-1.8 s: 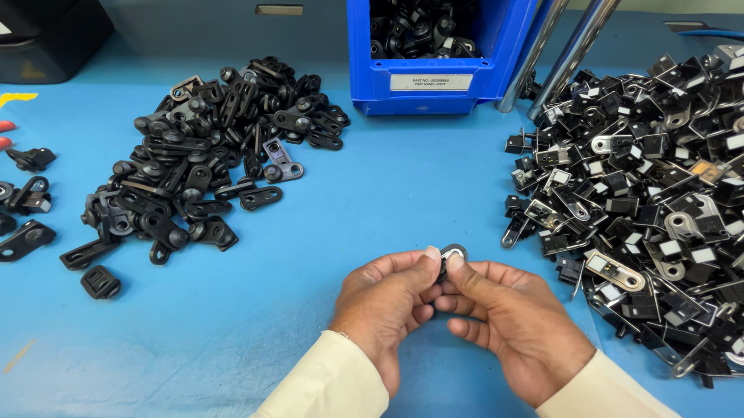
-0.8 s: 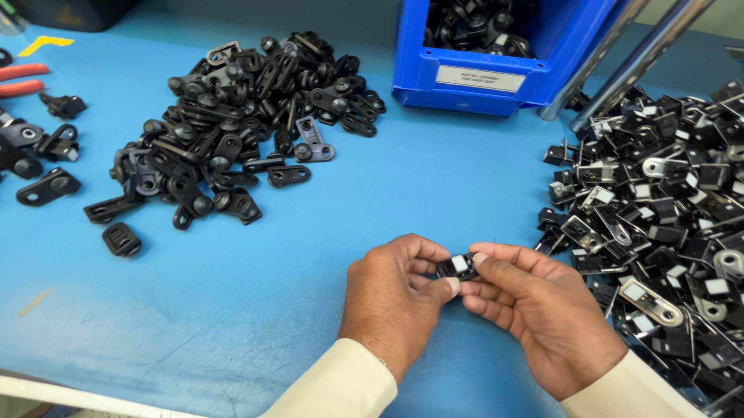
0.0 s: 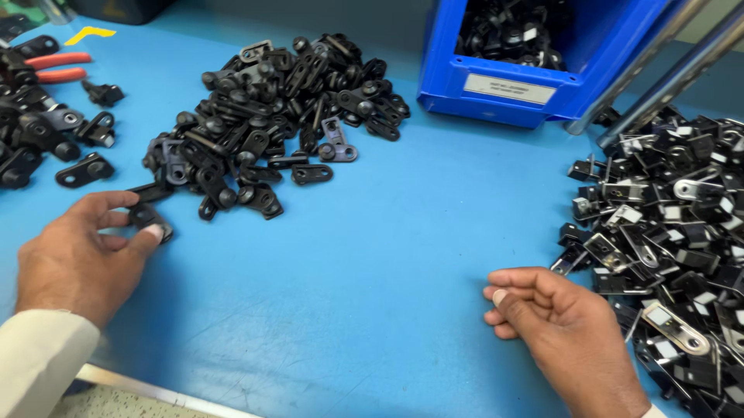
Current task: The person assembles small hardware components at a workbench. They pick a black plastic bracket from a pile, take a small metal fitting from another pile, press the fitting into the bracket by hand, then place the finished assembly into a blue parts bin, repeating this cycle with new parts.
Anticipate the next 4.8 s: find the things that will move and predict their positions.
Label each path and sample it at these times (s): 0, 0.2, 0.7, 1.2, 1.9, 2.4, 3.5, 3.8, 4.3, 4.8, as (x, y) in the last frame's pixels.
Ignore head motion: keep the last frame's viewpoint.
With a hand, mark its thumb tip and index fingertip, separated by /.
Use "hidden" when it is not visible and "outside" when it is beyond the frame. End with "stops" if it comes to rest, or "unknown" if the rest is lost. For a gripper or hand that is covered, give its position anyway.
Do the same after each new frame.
black plastic bracket: (150, 222) (148, 224) (416, 265) (415, 279) (417, 297) (424, 294) (433, 297) (434, 286) (435, 269) (433, 270)
metal fitting with black and white block: (568, 260) (552, 255) (520, 245) (477, 207) (449, 214) (460, 243) (436, 286) (451, 277) (446, 271) (443, 272)
left hand: (156, 239)/(127, 207) (154, 245)/(137, 212) (412, 259)/(409, 261) (403, 282)/(394, 287) (403, 280)/(397, 283) (409, 278)/(400, 290) (419, 282)/(411, 286) (425, 290)/(424, 282) (443, 290)/(421, 257) (443, 293)/(420, 251)
right hand: (501, 298)/(493, 290) (554, 285)/(546, 263) (527, 266)/(537, 242) (505, 221)/(502, 195) (449, 229)/(450, 208) (456, 262)/(453, 242) (439, 305)/(437, 270) (441, 284)/(449, 268) (455, 266)/(451, 270) (449, 263)/(447, 273)

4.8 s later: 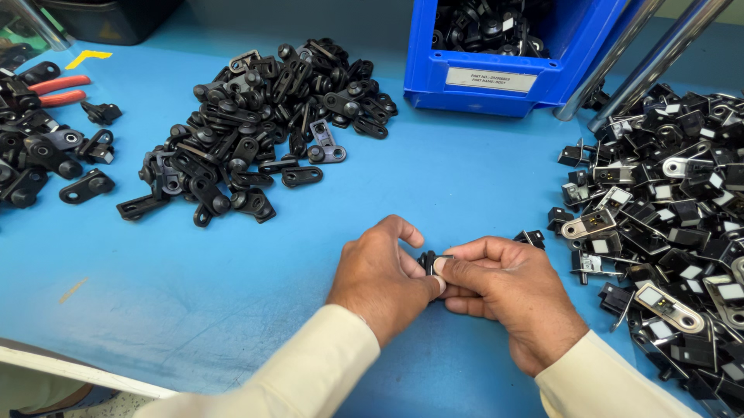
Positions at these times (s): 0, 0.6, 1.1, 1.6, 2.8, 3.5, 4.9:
black plastic bracket: (427, 264) (431, 257) (429, 274) (435, 276) (425, 293) (435, 277) (446, 283)
metal fitting with black and white block: (441, 266) (439, 261) (438, 272) (443, 273) (428, 291) (437, 276) (453, 285)
left hand: (440, 287)/(416, 247) (421, 293)/(415, 258) (444, 285)/(430, 257) (452, 286)/(438, 259) (429, 300)/(423, 274) (436, 289)/(427, 264) (446, 273)/(432, 259)
right hand: (446, 257)/(445, 267) (440, 257)/(443, 262) (458, 257)/(453, 281) (461, 264)/(458, 282) (453, 290)/(452, 290) (461, 282)/(449, 298) (468, 285)/(462, 299)

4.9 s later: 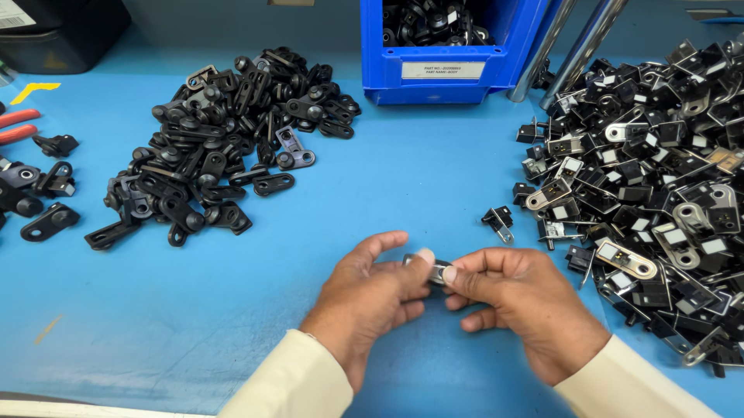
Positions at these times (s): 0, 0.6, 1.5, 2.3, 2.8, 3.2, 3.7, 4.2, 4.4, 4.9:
black plastic bracket: (428, 269) (432, 258) (441, 242) hidden hidden hidden hidden hidden hidden hidden
metal fitting with black and white block: (435, 271) (440, 258) (444, 237) hidden hidden hidden hidden hidden hidden hidden
black plastic bracket: (273, 183) (273, 183) (273, 183) (273, 183) (276, 183) (281, 186) (417, 253) (420, 244) (420, 242) (412, 256)
metal fitting with black and white block: (499, 222) (499, 222) (499, 222) (499, 222) (499, 222) (493, 222) (474, 245) (433, 237) (428, 235) (413, 233)
left hand: (426, 260)/(412, 249) (437, 247)/(424, 242) (442, 256)/(430, 231) (288, 284)/(288, 278) (277, 192)/(273, 177) (279, 199)/(279, 181) (412, 254)/(416, 225) (412, 247)/(405, 237) (415, 244)/(403, 248) (398, 251)/(393, 245)
right hand: (449, 269)/(446, 283) (458, 261)/(455, 270) (471, 230)/(459, 238) (478, 233)/(466, 222) (508, 283)/(501, 273) (502, 210)/(511, 200) (484, 263)/(493, 238) (451, 257)/(464, 228) (446, 256)/(457, 228) (420, 250)/(426, 224)

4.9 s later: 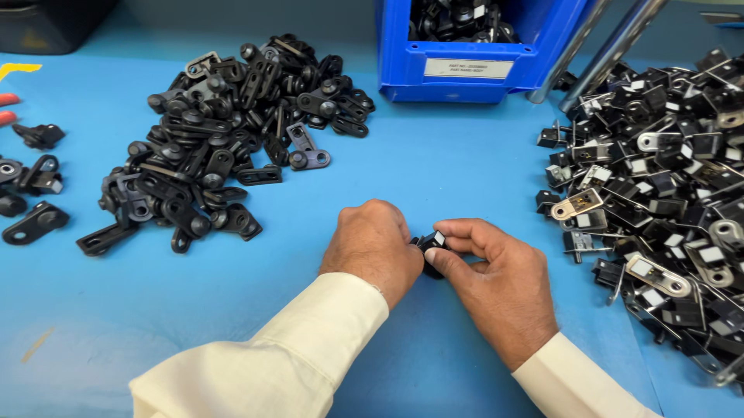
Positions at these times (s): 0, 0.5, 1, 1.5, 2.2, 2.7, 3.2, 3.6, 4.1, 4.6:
black plastic bracket: (427, 262) (422, 254) (420, 246) (418, 239) (409, 240) (420, 260) (414, 256) (413, 251) (413, 251) (424, 243)
metal fitting with black and white block: (434, 242) (429, 243) (431, 239) (431, 241) (416, 239) (419, 249) (417, 254) (411, 245) (413, 247) (423, 243)
left hand: (410, 255)/(404, 248) (403, 241)/(404, 245) (418, 256)/(409, 254) (424, 252)/(406, 227) (417, 255)/(414, 233) (426, 262)/(416, 235) (414, 265)/(407, 238) (420, 258)/(405, 232) (422, 256)/(401, 232) (434, 249)/(405, 231)
right hand: (433, 254)/(438, 227) (428, 257)/(430, 224) (432, 252)/(437, 222) (438, 235)/(435, 234) (420, 227)/(424, 225) (436, 244)/(436, 261) (434, 251)/(437, 262) (439, 258)/(429, 273) (435, 260)/(427, 260) (449, 254)/(437, 256)

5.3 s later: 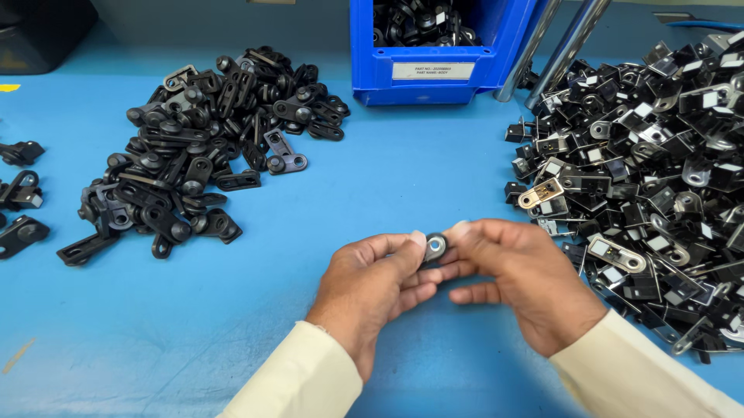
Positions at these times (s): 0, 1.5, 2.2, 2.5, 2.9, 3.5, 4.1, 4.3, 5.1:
black plastic bracket: (431, 247) (438, 249) (488, 4) hidden hidden hidden hidden hidden hidden
metal fitting with black and white block: (434, 246) (441, 242) (488, 1) hidden hidden hidden hidden hidden hidden
glossy black plastic bracket: (287, 164) (287, 164) (287, 164) (287, 164) (288, 166) (414, 247) (414, 242) (416, 248) (421, 246)
brassy metal fitting with black block: (541, 194) (541, 194) (541, 194) (541, 194) (541, 194) (514, 211) (492, 234) (466, 247) (464, 242)
left hand: (424, 231)/(432, 251) (437, 261)/(426, 229) (341, 251)/(337, 242) (228, 201)/(231, 187) (283, 176)/(279, 155) (422, 271)/(414, 248) (406, 259)/(403, 240) (400, 263)/(405, 237) (403, 247)/(397, 245)
right hand: (459, 240)/(446, 254) (468, 246)/(456, 253) (506, 48)/(509, 37) (478, 267)/(469, 263) (471, 302)/(463, 287) (523, 212)/(523, 204) (490, 248)/(484, 229) (512, 249)/(496, 228) (464, 256)/(467, 230)

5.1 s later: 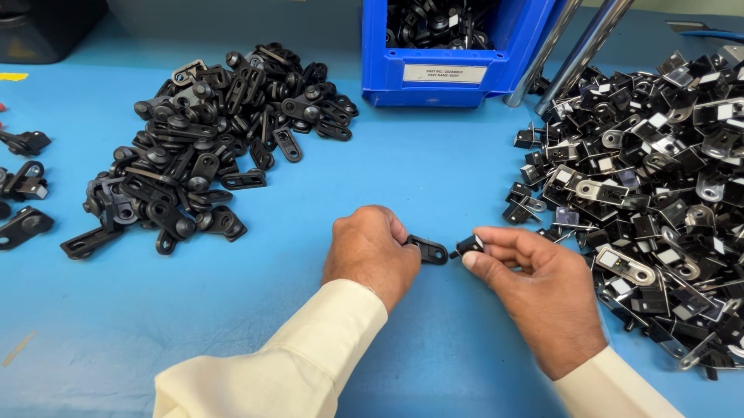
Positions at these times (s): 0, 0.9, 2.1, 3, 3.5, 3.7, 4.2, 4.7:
glossy black plastic bracket: (425, 250) hidden (433, 269) (424, 264) (429, 265) (434, 274) (431, 278) (426, 283)
brassy metal fitting with black block: (468, 246) (445, 255) (441, 257) (433, 258) (430, 263) (436, 271) (430, 274) (428, 280)
left hand: (408, 250)/(401, 248) (423, 267)/(411, 278) (436, 273)/(419, 247) (427, 286)/(414, 259) (439, 276)/(429, 243) (440, 283)/(437, 247) (438, 295)/(435, 253) (430, 295)/(430, 262)
right hand: (468, 260)/(472, 234) (446, 267)/(452, 242) (439, 267)/(442, 242) (427, 256)/(433, 250) (452, 254)/(450, 273) (449, 261)/(456, 282) (453, 265)/(452, 284) (448, 280)/(445, 286)

